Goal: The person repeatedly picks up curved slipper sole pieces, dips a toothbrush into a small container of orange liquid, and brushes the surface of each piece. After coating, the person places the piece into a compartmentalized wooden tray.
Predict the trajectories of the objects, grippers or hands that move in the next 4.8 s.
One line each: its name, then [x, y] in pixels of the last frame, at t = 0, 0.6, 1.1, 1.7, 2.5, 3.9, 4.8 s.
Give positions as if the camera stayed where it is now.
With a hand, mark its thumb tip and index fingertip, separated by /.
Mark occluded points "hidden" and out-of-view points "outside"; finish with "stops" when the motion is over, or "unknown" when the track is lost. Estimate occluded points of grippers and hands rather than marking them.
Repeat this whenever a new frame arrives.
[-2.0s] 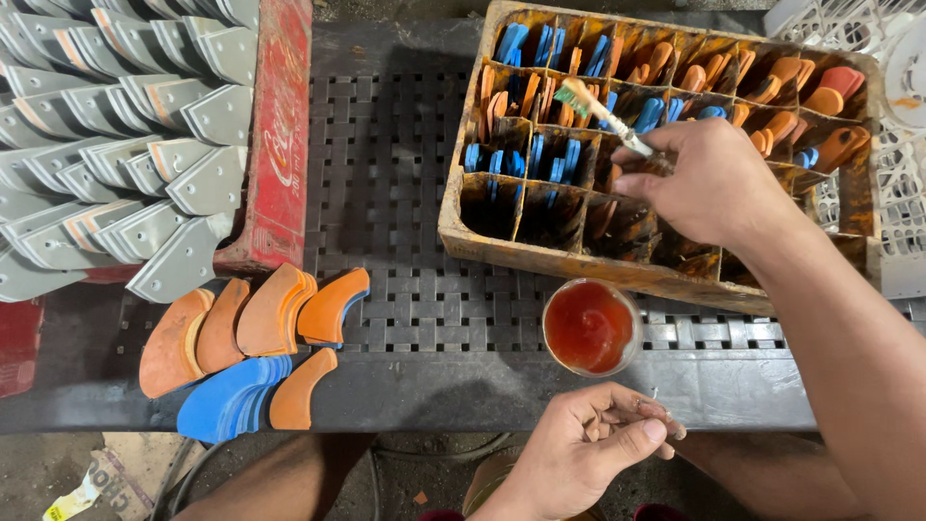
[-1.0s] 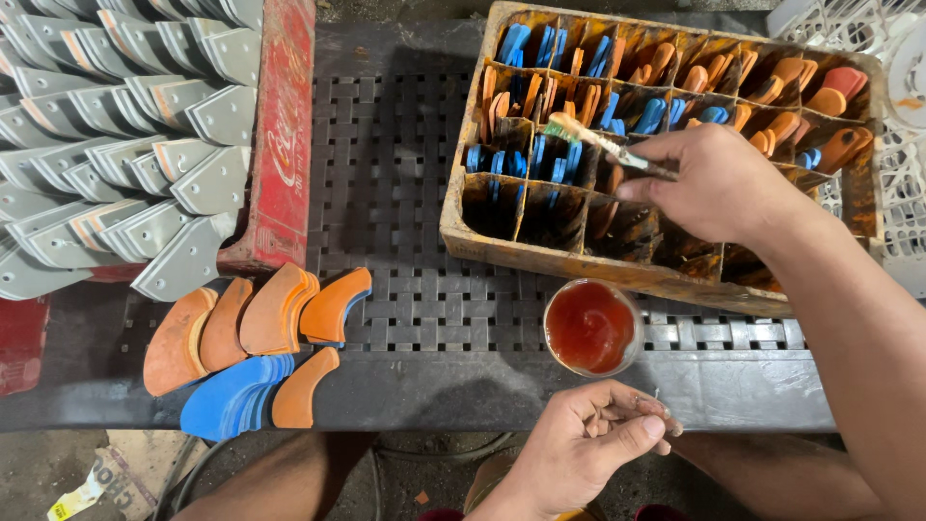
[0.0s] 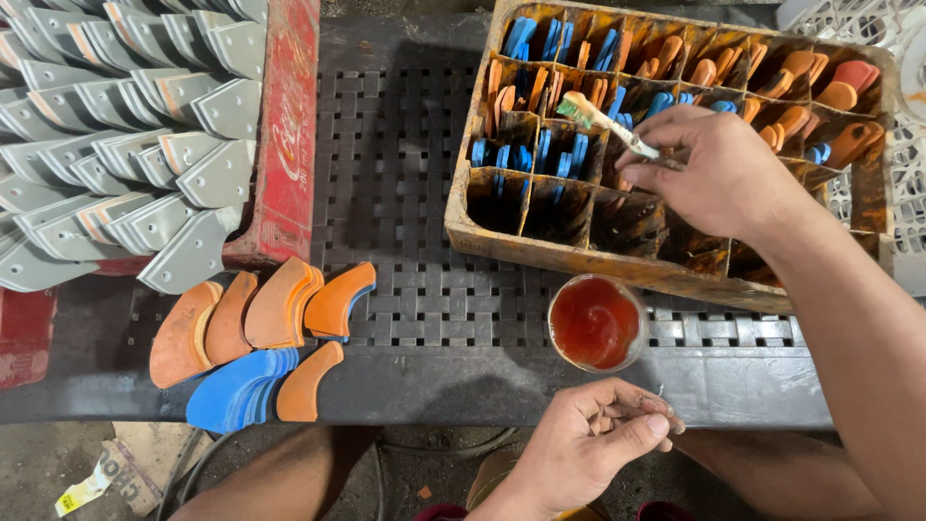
green and white toothbrush: [637, 143] [720, 202] [743, 239] [784, 305] [652, 451] [645, 359] [648, 385]
curved orange sole pieces: [179, 336] [179, 336] [169, 315] [81, 328] [582, 461] [491, 352] [493, 361]
left hand: [654, 422]/[664, 420] outside/[439, 517] [174, 319]/[142, 319] [108, 337]/[68, 338] outside/[575, 460] [504, 426]/[480, 392] [502, 429]/[478, 397]
right hand: [625, 174]/[622, 163] [673, 238]/[683, 205] [742, 316]/[742, 296] [761, 357]/[760, 338] [617, 450]/[608, 468] [652, 383]/[657, 355] [653, 408]/[656, 380]

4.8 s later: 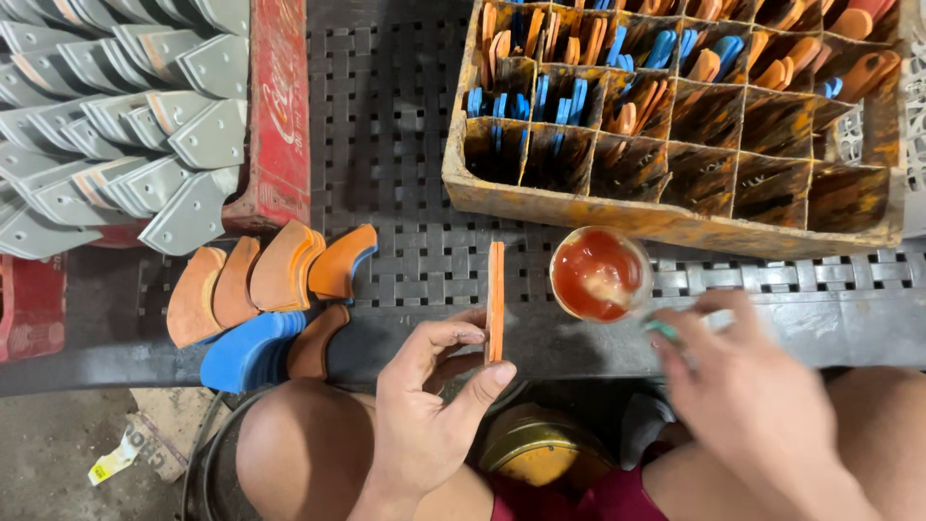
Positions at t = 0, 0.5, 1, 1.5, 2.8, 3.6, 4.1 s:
green and white toothbrush: [658, 326] [610, 356] [791, 280] [640, 286] [630, 310] [725, 225] [700, 312]
curved orange sole pieces: [495, 302] [490, 300] [494, 305] [532, 333] [579, 252] [602, 267] [603, 292]
left hand: [505, 368]/[480, 339] [500, 364]/[477, 336] [482, 350]/[479, 315] [495, 366]/[512, 333] [568, 309]/[545, 240] [572, 313]/[567, 252] [559, 321]/[573, 257]
right hand: [664, 348]/[667, 321] [627, 366]/[624, 361] [779, 322]/[764, 282] [638, 317]/[635, 285] [650, 326]/[643, 291] [732, 262]/[735, 232] [683, 336]/[685, 259]

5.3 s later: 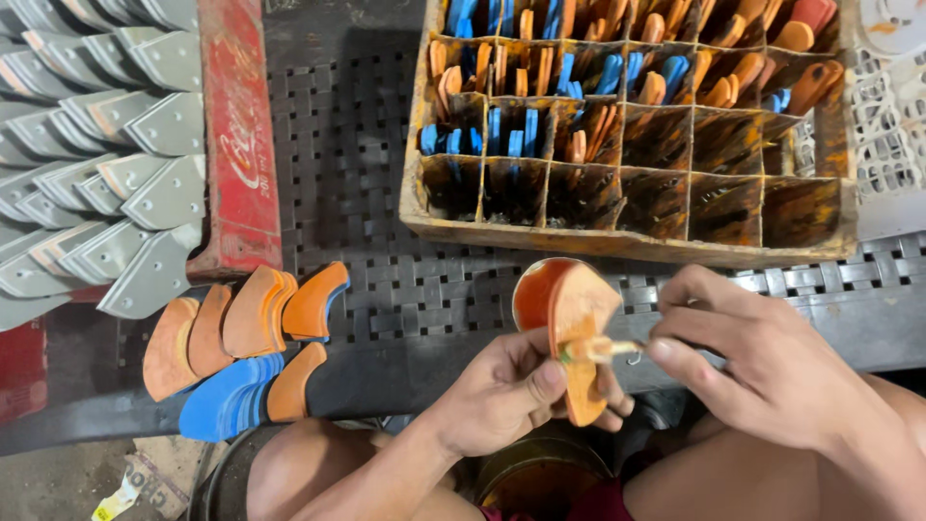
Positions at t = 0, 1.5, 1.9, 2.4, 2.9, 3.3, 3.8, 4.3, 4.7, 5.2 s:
green and white toothbrush: [639, 347] [675, 287] [659, 276] [644, 306] [664, 268] [649, 288] [662, 261] [666, 292] [753, 303] [666, 367]
curved orange sole pieces: [580, 342] [556, 293] [552, 284] [568, 295] [562, 299] [557, 298] [568, 299] [549, 286] [528, 271] [499, 305]
left hand: [557, 368]/[603, 364] [544, 335]/[522, 288] [533, 331]/[516, 284] [525, 337]/[527, 290] [534, 342]/[525, 295] [540, 344]/[526, 306] [543, 347]/[532, 298] [536, 329]/[517, 285] [535, 324]/[519, 274] [502, 347]/[525, 297]
right hand: [668, 343]/[661, 337] [679, 300]/[698, 274] [648, 297]/[670, 280] [641, 304]/[659, 280] [645, 287]/[661, 267] [641, 300]/[655, 275] [664, 281]/[682, 256] [663, 299]/[670, 272] [651, 334]/[683, 257] [560, 372]/[585, 317]

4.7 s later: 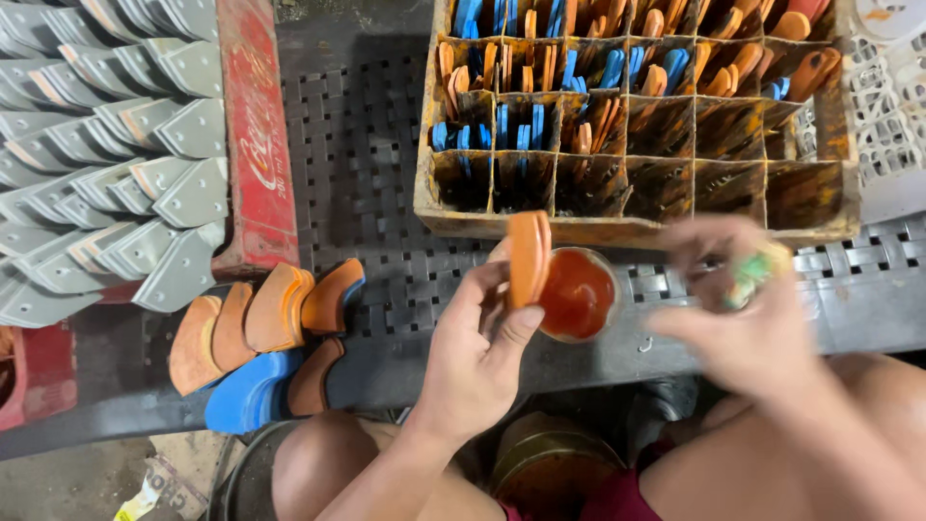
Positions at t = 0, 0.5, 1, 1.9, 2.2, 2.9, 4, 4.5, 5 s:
green and white toothbrush: [742, 287] [661, 350] [772, 291] outside [741, 28] [651, 79] [642, 106] [668, 89] [605, 169]
curved orange sole pieces: [527, 263] [504, 292] [565, 259] [671, 81] [655, 107] [640, 105] [631, 127] [631, 135] hidden
left hand: [535, 312]/[518, 267] [505, 334]/[525, 287] [552, 388]/[556, 288] [616, 422]/[616, 386] [613, 423]/[613, 383] [619, 442]/[612, 398] [613, 453]/[600, 402] [608, 452]/[598, 398] [595, 501]/[593, 457]
right hand: [646, 321]/[674, 246] [560, 359]/[583, 306] [631, 281]/[636, 242] [699, 67]/[713, 38] [680, 90]/[695, 60] [629, 131]/[653, 119] [631, 141]/[640, 123] [641, 139]/[644, 123] [543, 227]/[553, 179]

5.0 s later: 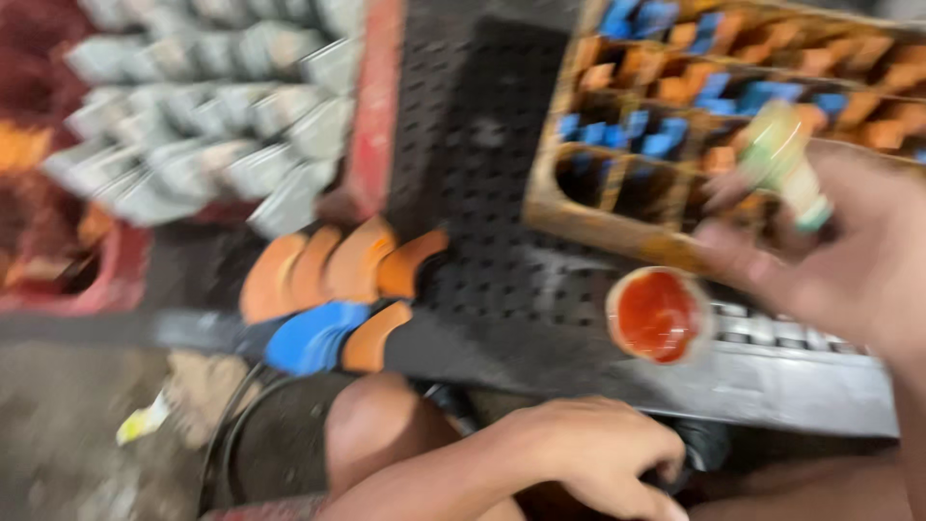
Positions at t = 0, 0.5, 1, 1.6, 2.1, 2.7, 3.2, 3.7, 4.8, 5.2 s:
green and white toothbrush: [800, 192] [355, 321] [252, 285] [244, 321] [677, 384] [919, 324] [840, 349] [862, 354] [715, 353] [757, 373]
curved orange sole pieces: [268, 279] [268, 279] [266, 294] [239, 305] [624, 356] [726, 330] [722, 354] [743, 377] [575, 236] [580, 234]
left hand: outside/[665, 479] [567, 493]/[559, 471] [550, 465]/[544, 449] [512, 469]/[515, 446] [585, 328]/[629, 353] [690, 352]/[690, 340] [734, 409]/[703, 369] [750, 465]/[733, 391] [604, 310]/[558, 272] [607, 307]/[562, 267]
right hand: [706, 237]/[729, 192] [367, 333]/[334, 307] [285, 274]/[242, 261] [278, 292]/[231, 259] [679, 372]/[627, 308] [798, 312]/[786, 323] [739, 352]/[740, 294] [781, 364]/[758, 290] [715, 367]/[732, 349] [765, 391]/[780, 375]

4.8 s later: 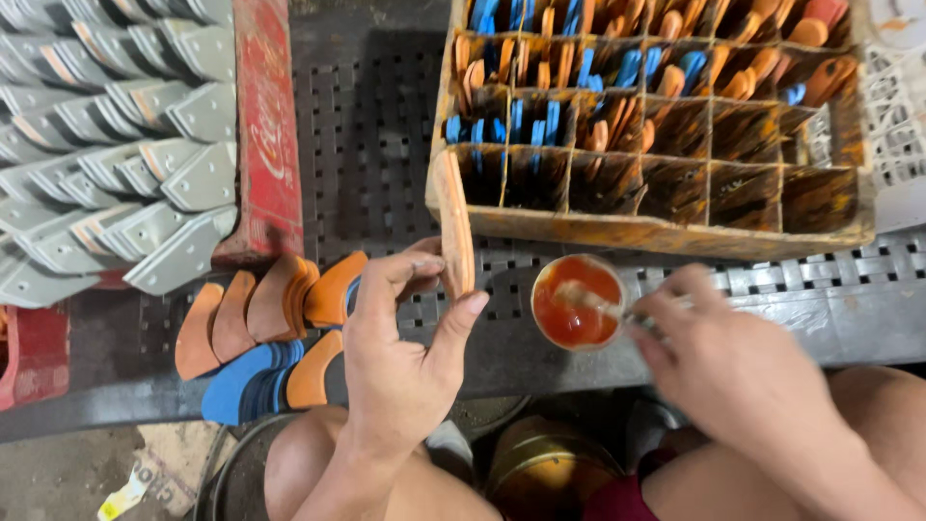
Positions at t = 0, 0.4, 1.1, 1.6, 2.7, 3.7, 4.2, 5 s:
green and white toothbrush: [625, 314] [660, 327] [601, 388] [671, 358] [723, 214] [643, 288] [628, 334] [708, 247]
curved orange sole pieces: [454, 226] [458, 223] [467, 229] [469, 228] [569, 292] [567, 291] [568, 285] [593, 299]
left hand: [482, 294]/[431, 265] [484, 291]/[434, 259] [490, 292]/[446, 260] [488, 291]/[451, 256] [527, 341]/[539, 284] [556, 342]/[534, 272] [549, 340]/[530, 275] [540, 335]/[555, 295]
right hand: [625, 329]/[641, 308] [668, 343]/[682, 325] [613, 396]/[617, 380] [721, 366]/[703, 356] [716, 237]/[730, 207] [662, 318]/[658, 295] [650, 341]/[645, 316] [709, 266]/[718, 236]

